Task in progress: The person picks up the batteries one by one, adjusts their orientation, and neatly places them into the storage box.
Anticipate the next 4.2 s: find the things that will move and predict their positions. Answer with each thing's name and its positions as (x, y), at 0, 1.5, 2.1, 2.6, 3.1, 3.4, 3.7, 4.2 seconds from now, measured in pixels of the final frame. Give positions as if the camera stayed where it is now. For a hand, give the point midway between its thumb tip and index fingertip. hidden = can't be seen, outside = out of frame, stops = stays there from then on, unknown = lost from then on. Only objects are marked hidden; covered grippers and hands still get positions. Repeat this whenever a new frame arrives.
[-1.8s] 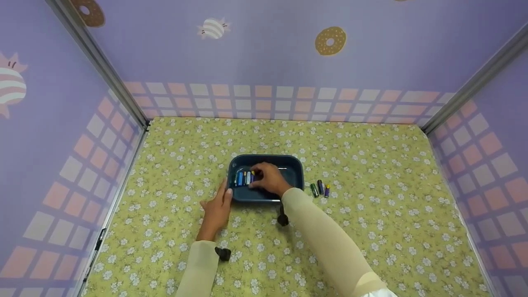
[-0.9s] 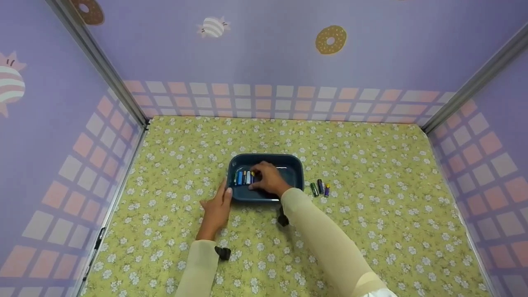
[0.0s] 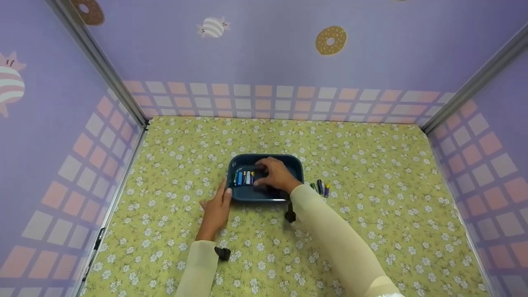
right hand: (252, 171) (326, 166) (321, 181) (321, 186) (321, 188) (321, 188) (321, 186) (320, 181)

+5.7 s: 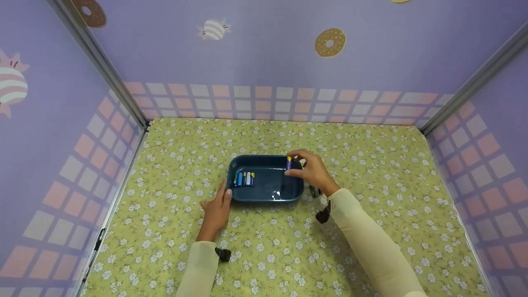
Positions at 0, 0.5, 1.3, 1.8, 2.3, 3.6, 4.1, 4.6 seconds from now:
purple battery with yellow tip: (289, 163) (272, 163) (255, 173) (254, 176) (255, 178) (255, 179) (256, 179) (260, 180)
right hand: (283, 161) (267, 161) (250, 171) (249, 174) (250, 176) (250, 178) (251, 176) (261, 164)

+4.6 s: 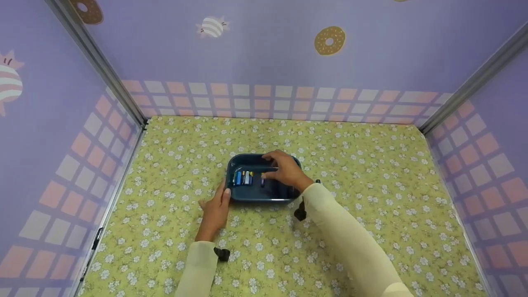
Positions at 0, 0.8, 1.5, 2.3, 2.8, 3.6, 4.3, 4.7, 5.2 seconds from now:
dark blue-black battery: (318, 181) (318, 181) (318, 181) (318, 181) (319, 187) (320, 187) (320, 183) (318, 179) (310, 171)
right hand: (260, 163) (312, 152) (324, 169) (316, 181) (314, 184) (314, 184) (315, 180) (312, 176) (303, 169)

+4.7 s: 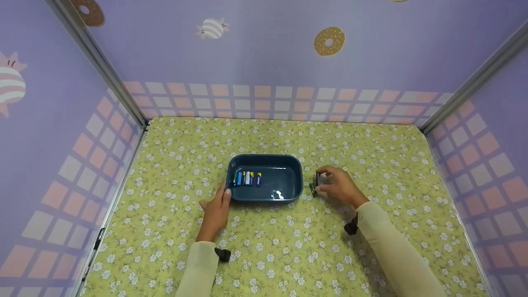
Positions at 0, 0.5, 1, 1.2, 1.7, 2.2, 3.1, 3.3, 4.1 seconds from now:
dark blue-black battery: (318, 179) (310, 171) (292, 165) (285, 164) (270, 165) (263, 168) (257, 175) stops
right hand: (313, 176) (304, 169) (285, 162) (278, 161) (264, 162) (257, 165) (250, 173) stops

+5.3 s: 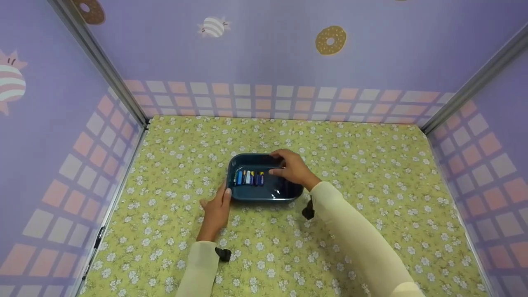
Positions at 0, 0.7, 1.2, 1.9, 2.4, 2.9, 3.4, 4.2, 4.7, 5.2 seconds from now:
green and black battery: (314, 190) (314, 190) (314, 190) (314, 190) (314, 189) (313, 189) (314, 190) (312, 172) (298, 162) (279, 163)
right hand: (267, 160) (304, 147) (312, 161) (311, 179) (308, 185) (308, 187) (308, 188) (306, 169) (290, 159) (274, 160)

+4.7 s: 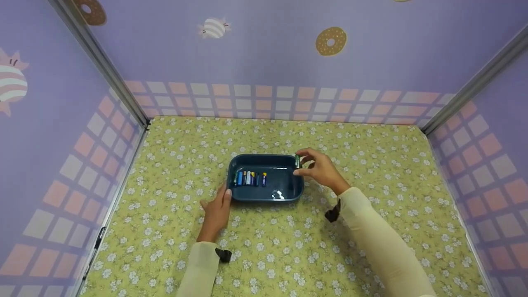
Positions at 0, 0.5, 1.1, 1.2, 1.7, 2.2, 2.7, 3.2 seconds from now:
green and black battery: (298, 163) (280, 164) (270, 170) (270, 170) (267, 174) (267, 178) stops
right hand: (290, 160) (274, 161) (265, 168) (264, 168) (262, 173) (261, 176) stops

